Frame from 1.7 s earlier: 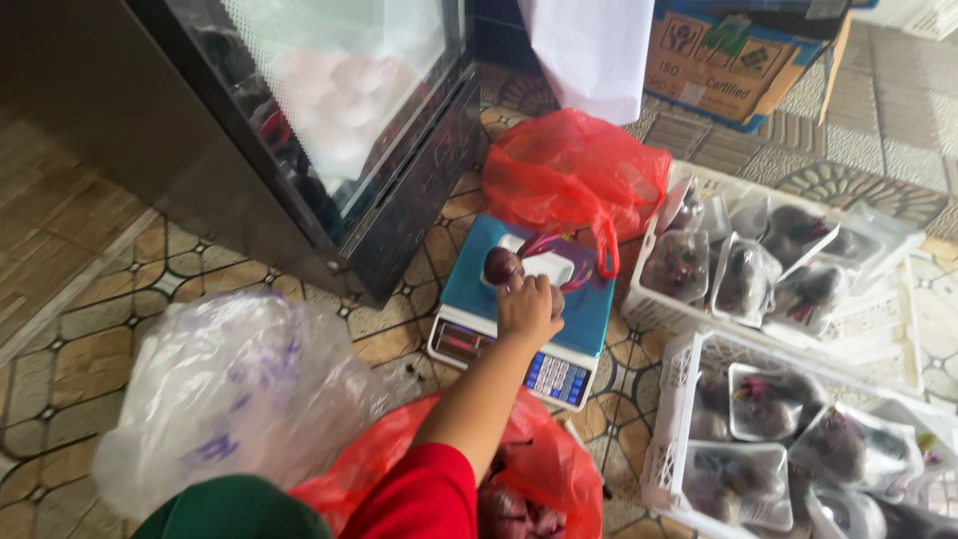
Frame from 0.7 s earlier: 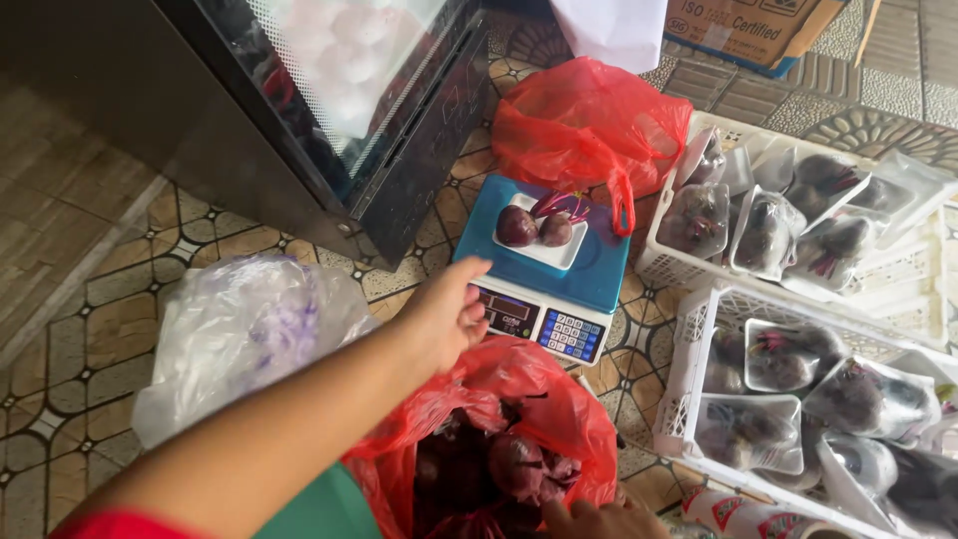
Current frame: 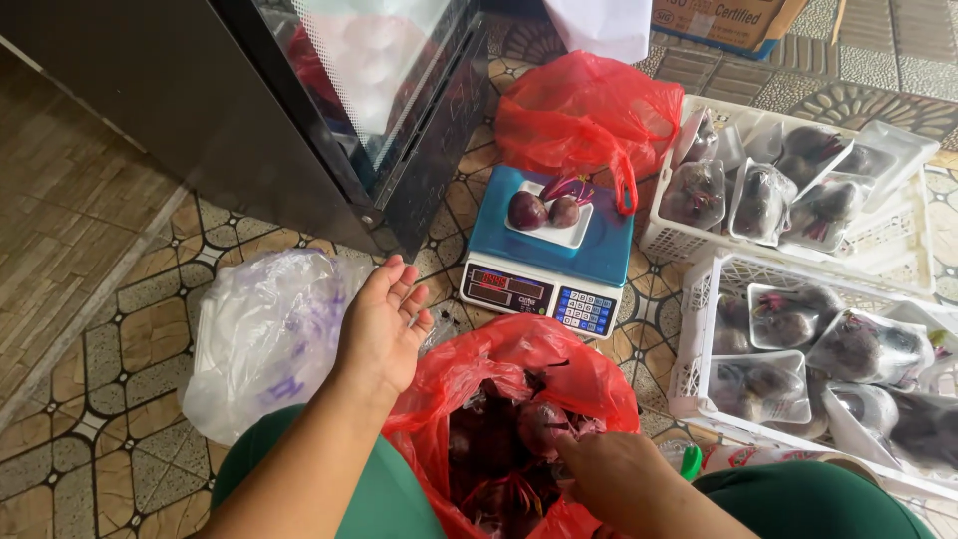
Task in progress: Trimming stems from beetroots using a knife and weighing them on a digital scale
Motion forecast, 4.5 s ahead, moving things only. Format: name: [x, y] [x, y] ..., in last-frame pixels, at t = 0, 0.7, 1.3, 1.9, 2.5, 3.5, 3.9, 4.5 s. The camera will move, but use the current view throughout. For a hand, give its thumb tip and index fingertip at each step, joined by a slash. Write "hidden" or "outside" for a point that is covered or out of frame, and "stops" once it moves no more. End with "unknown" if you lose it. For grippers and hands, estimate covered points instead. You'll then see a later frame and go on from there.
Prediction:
green-handled utility knife: [659, 455] [649, 397] [671, 411] [634, 440] [648, 402] [646, 406] [647, 407] [654, 402]
left hand: [398, 267]/[397, 261] [496, 324]/[487, 323] [478, 403]/[486, 379] [523, 345]/[518, 342] [526, 322]/[520, 318] [528, 352]/[517, 357] [528, 351]/[518, 357] [565, 364]/[566, 363]
right hand: [572, 492]/[561, 442] [624, 416]/[622, 398] [643, 426]/[651, 405] [602, 464]/[606, 427] [649, 422]/[638, 390] [644, 427]/[624, 389] [644, 424]/[623, 388] [652, 419]/[636, 383]

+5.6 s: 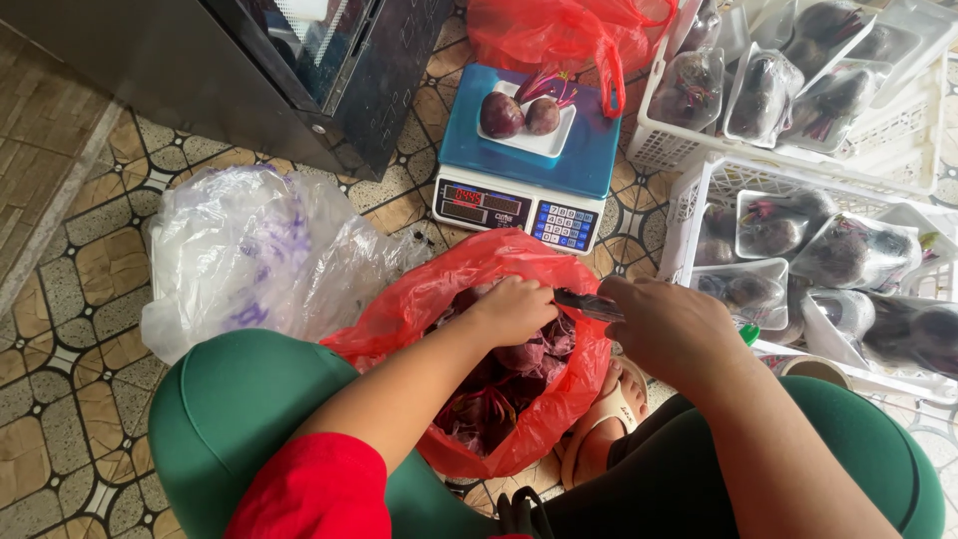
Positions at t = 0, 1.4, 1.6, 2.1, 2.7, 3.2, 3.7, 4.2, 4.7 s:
green-handled utility knife: [621, 313] [620, 314] [619, 315] [627, 303] [706, 252] [605, 278] [658, 271] [653, 272] [588, 299]
large beetroot with long stems: hidden hidden hidden [480, 305] [433, 248] [499, 279] [396, 241] [446, 240] [487, 273]
small clear plastic wrap: hidden hidden hidden hidden [446, 273] [538, 233] [408, 177] [455, 190] [496, 287]
red plastic bag of beetroots: [491, 356] [481, 373] stops
left hand: [539, 315]/[541, 317] [492, 335]/[513, 307] [514, 353]/[534, 316] [501, 374]/[541, 336] [434, 247]/[424, 200] [441, 239]/[528, 278] [332, 219]/[445, 223] [380, 222]/[448, 219] [470, 308]/[478, 230]
right hand: [616, 328]/[606, 293] [613, 333]/[601, 300] [617, 332]/[604, 298] [621, 322]/[604, 289] [670, 238]/[679, 237] [573, 260]/[573, 230] [626, 254]/[631, 241] [619, 259]/[624, 247] [546, 293]/[553, 241]

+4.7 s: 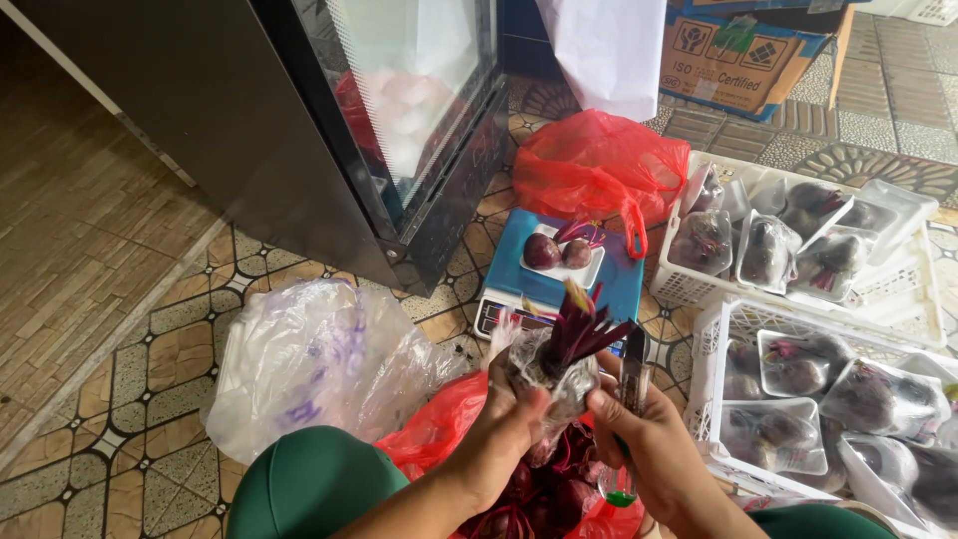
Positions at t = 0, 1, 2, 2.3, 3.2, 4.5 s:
green-handled utility knife: [627, 407] [655, 395] [634, 422] [617, 410] [676, 425] [638, 399]
large beetroot with long stems: [542, 377] [553, 379] [521, 374] [540, 382] [655, 349] [532, 384]
small clear plastic wrap: [551, 389] [559, 387] [553, 377] [524, 410] [537, 420] [508, 467]
left hand: [541, 399]/[538, 341] [567, 410]/[538, 352] [465, 335]/[543, 352] [509, 357]/[550, 366] [570, 485]/[549, 404] [494, 349]/[551, 371]
right hand: [591, 398]/[595, 355] [614, 388]/[613, 395] [576, 422]/[596, 374] [561, 424]/[584, 364] [706, 366]/[667, 368] [640, 365]/[630, 386]

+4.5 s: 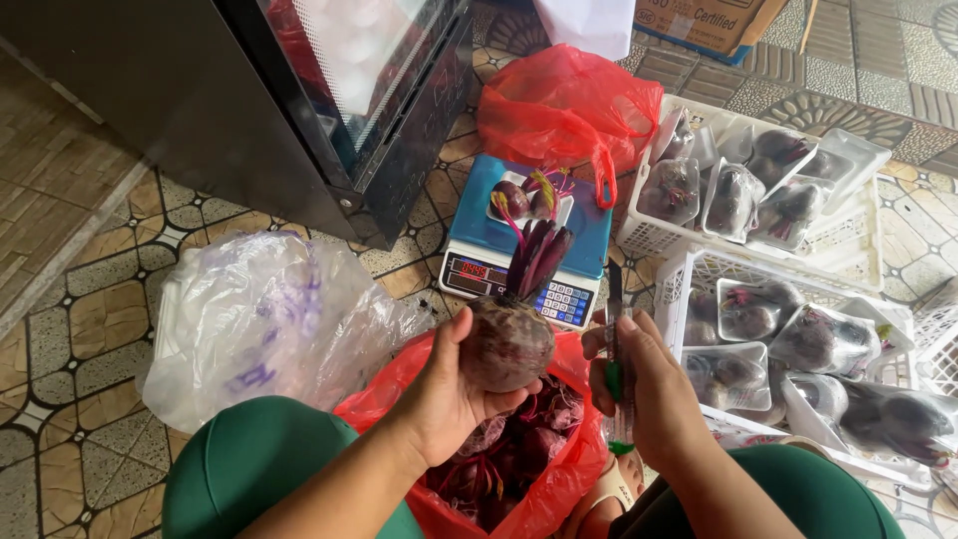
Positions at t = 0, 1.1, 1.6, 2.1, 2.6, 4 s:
large beetroot with long stems: [506, 346] [507, 372] [513, 379] [515, 387] [509, 388] [512, 367]
left hand: [465, 311]/[526, 332] [476, 324]/[534, 356] [484, 343]/[532, 367] [485, 333]/[544, 368] [484, 339]/[533, 376] [504, 354]/[520, 323]
right hand: [620, 324]/[609, 345] [588, 373]/[569, 358] [586, 376]/[572, 357] [580, 375]/[564, 356] [579, 379]/[562, 356] [595, 368]/[595, 354]

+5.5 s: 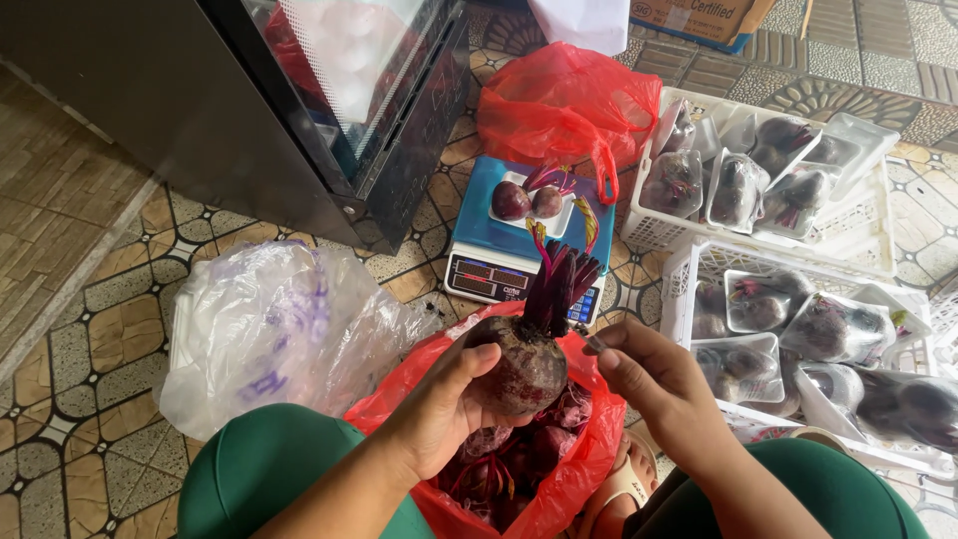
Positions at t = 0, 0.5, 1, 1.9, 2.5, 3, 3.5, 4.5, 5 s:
green-handled utility knife: [617, 356] [606, 364] [633, 358] [614, 365] [624, 384] [620, 387] [616, 387] [613, 381] [610, 371]
large beetroot with long stems: [515, 368] [517, 384] [515, 381] [493, 360] [500, 360] [502, 369] [512, 365] [502, 360] [498, 365]
left hand: [495, 349]/[529, 340] [485, 343]/[533, 361] [500, 371]/[524, 339] [497, 373]/[484, 314] [501, 375]/[493, 318] [495, 377]/[513, 315] [535, 415]/[504, 315] [528, 395]/[491, 316] [455, 346]/[508, 335]
right hand: [604, 354]/[592, 366] [577, 376]/[597, 357] [616, 365]/[625, 350] [587, 364]/[598, 362] [588, 388]/[612, 386] [603, 399]/[593, 381] [600, 394]/[586, 379] [610, 367]/[588, 381] [622, 368]/[594, 371]

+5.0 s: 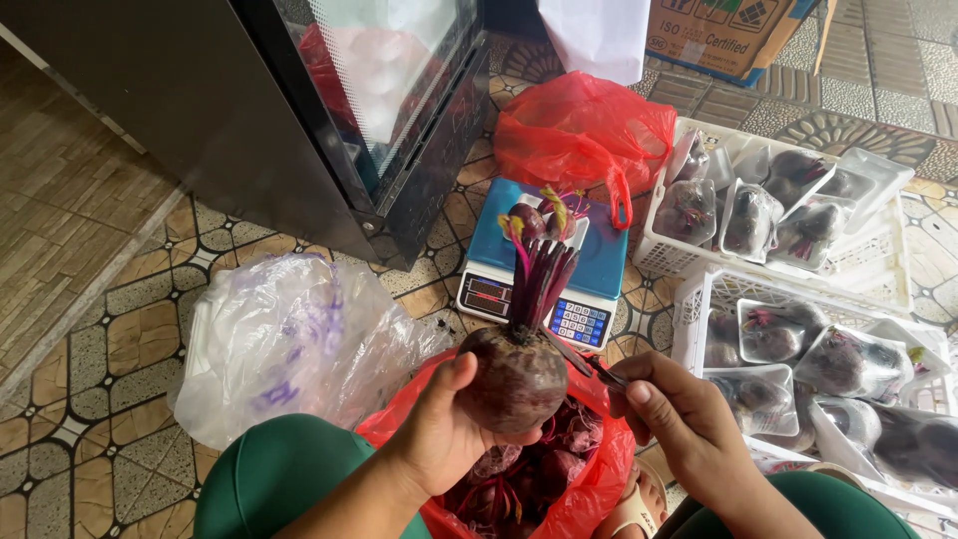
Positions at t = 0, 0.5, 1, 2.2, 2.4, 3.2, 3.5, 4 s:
green-handled utility knife: [623, 389] [642, 405] [637, 406] [644, 367] [651, 370] [629, 391] [626, 389] [623, 399]
large beetroot with long stems: [512, 379] [516, 405] [523, 402] [513, 355] [519, 362] [531, 386] [527, 387] [532, 404]
left hand: [472, 358]/[522, 351] [469, 380]/[532, 372] [489, 383]/[544, 375] [454, 327]/[551, 346] [513, 382]/[527, 335] [563, 440]/[529, 333] [562, 440]/[530, 332] [545, 461]/[544, 350]
right hand: [635, 387]/[606, 389] [613, 396]/[597, 392] [593, 413]/[589, 402] [639, 379]/[613, 348] [661, 359]/[617, 359] [613, 393]/[606, 384] [611, 393]/[607, 377] [609, 405]/[602, 386]

